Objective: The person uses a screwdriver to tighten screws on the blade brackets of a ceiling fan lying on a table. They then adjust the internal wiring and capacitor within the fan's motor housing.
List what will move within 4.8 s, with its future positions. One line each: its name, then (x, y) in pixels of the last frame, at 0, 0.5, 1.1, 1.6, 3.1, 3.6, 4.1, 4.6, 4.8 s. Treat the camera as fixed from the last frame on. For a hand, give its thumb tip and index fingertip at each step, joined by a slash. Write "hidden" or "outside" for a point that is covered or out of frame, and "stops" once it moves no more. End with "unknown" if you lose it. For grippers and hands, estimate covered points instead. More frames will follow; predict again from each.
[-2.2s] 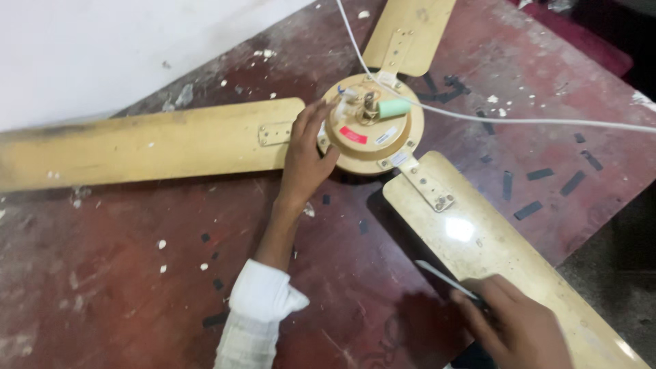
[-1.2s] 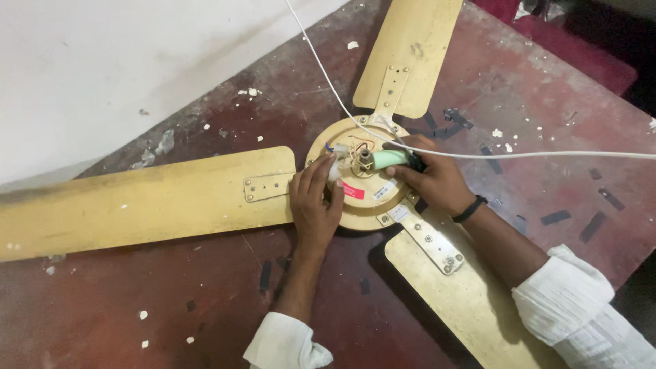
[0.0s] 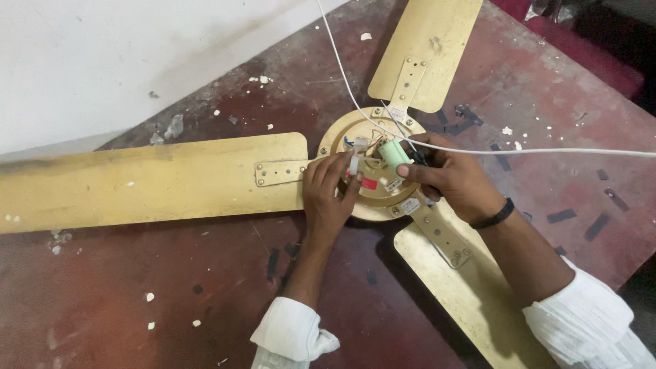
black-handled screwdriver: (409, 144) (380, 177) (378, 182) (368, 175) (374, 166) stops
light green capacitor with wires: (395, 156) (367, 179) (358, 180) (350, 179) (354, 167) (355, 168) (354, 163) (360, 167) (364, 166)
left hand: (361, 176)/(349, 152) (347, 189)/(338, 145) (347, 186)/(344, 156) (344, 170)/(343, 160) (359, 168)/(345, 150) (365, 177)/(350, 160) (364, 173)/(350, 153) (353, 177)/(353, 152) (363, 175)/(357, 149)
right hand: (401, 173)/(401, 150) (377, 195)/(371, 171) (368, 198)/(367, 174) (366, 184)/(367, 159) (372, 180)/(375, 165) stops

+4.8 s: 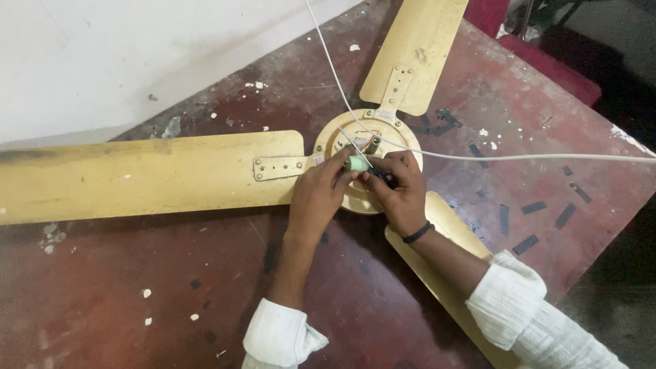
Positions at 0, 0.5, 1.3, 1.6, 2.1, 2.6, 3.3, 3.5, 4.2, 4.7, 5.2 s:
black-handled screwdriver: (368, 163) (394, 159) (391, 161) (398, 157) (403, 146) (402, 138) (400, 140) (395, 142) (405, 142) (400, 134) (397, 132)
light green capacitor with wires: (358, 164) (367, 165) (374, 159) (378, 156) (385, 155) (389, 153) (387, 147) (387, 150) (390, 144) (383, 136) (379, 138)
left hand: (357, 171)/(351, 147) (365, 181)/(345, 136) (367, 178)/(353, 137) (372, 177)/(350, 133) (362, 176)/(356, 150) (364, 168)/(359, 146) (377, 147)/(371, 135) (378, 147)/(371, 135) (380, 145)/(375, 132) (378, 150)/(372, 137) (366, 162)/(360, 126)
right hand: (365, 177)/(371, 160) (390, 172)/(392, 158) (366, 179)/(390, 146) (379, 172)/(396, 148) (393, 167)/(392, 140) (402, 156)/(393, 137) (391, 173)/(390, 129) (388, 174)/(391, 131) (389, 169)/(395, 126) (384, 158)/(389, 116) (380, 164)/(382, 118)

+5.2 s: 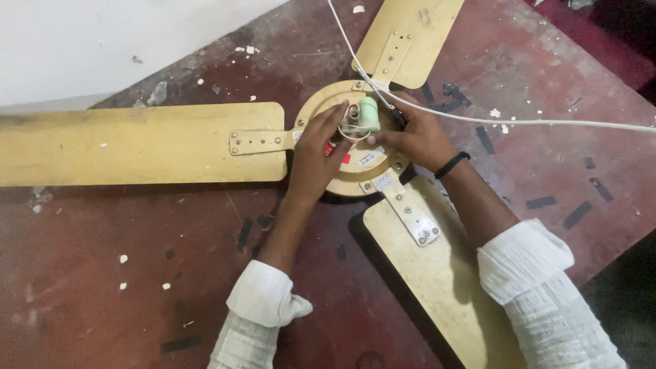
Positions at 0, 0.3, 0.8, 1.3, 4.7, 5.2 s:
black-handled screwdriver: (391, 109) (394, 110) (392, 103) (389, 106) hidden (375, 114)
left hand: (353, 141)/(346, 101) (352, 137)/(347, 103) (342, 128)/(331, 95) (343, 122)/(336, 103) unknown
right hand: (370, 145)/(374, 93) (372, 149)/(371, 96) (368, 131)/(367, 94) (365, 127)/(365, 108) (386, 107)/(395, 107) (359, 131)/(366, 115)

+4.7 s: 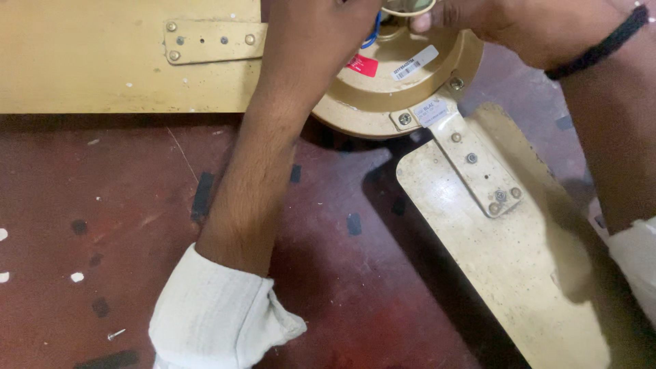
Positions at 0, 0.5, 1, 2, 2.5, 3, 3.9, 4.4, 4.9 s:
black-handled screwdriver: hidden (442, 8) (451, 6) (472, 2) (467, 9) (461, 9) (470, 14) (473, 14) hidden
light green capacitor with wires: (412, 4) (415, 10) (428, 4) (432, 3) (431, 7) (426, 11) (426, 20) (421, 23) (424, 31)
right hand: (446, 12)/(457, 15) (408, 38)/(421, 14) (438, 28)/(446, 19) (422, 35)/(428, 19) (413, 41)/(428, 18) (417, 43)/(427, 26) (416, 56)/(424, 18) (415, 47)/(423, 20) (429, 46)/(441, 44)

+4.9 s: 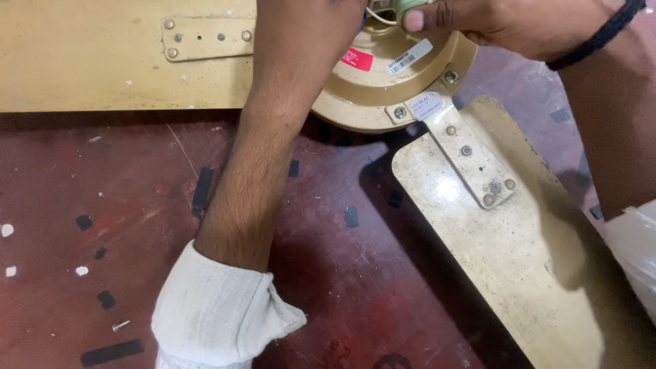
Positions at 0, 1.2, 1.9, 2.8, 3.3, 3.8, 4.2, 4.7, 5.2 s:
black-handled screwdriver: hidden hidden hidden (321, 183) (241, 220) (379, 76) (403, 44) outside outside
light green capacitor with wires: (411, 9) (404, 5) (402, 6) outside outside outside outside outside outside
left hand: outside outside outside (129, 194)/(129, 172) (79, 277)/(88, 251) (347, 121)/(340, 94) (361, 74)/(353, 61) (372, 47)/(362, 43) (374, 43)/(366, 40)
right hand: (417, 25)/(429, 22) (415, 24)/(413, 24) (411, 39)/(423, 13) (329, 208)/(340, 182) (259, 231)/(254, 218) (351, 105)/(362, 103) (389, 70)/(389, 54) (407, 16)/(419, 10) outside

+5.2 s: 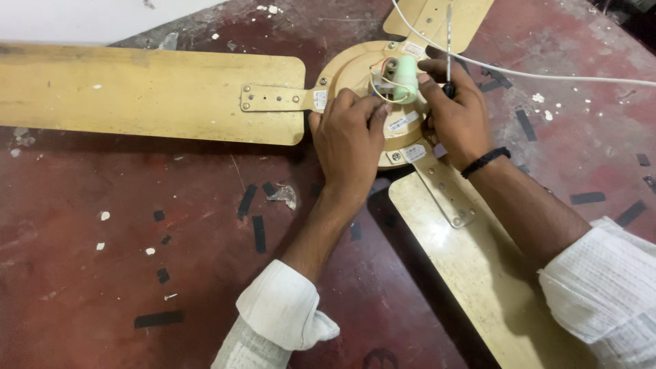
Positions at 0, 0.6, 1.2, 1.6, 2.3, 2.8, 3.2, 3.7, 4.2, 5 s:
black-handled screwdriver: (449, 74) (449, 76) (451, 77) (450, 76) (441, 129) (441, 125) (445, 116) (437, 118) (437, 117) (448, 118)
left hand: (387, 109)/(381, 106) (376, 100)/(377, 100) (375, 97)/(367, 83) (384, 99)/(402, 53) (395, 103)/(388, 54) (393, 102)/(386, 55) (390, 104)/(388, 52) stops
right hand: (422, 78)/(420, 67) (425, 82)/(426, 74) (426, 84)/(428, 76) (428, 109)/(438, 72) (450, 151)/(454, 133) (445, 144)/(453, 121) (457, 131)/(458, 114) (446, 135)/(451, 128) (439, 132)/(451, 123) (460, 128)/(462, 117)

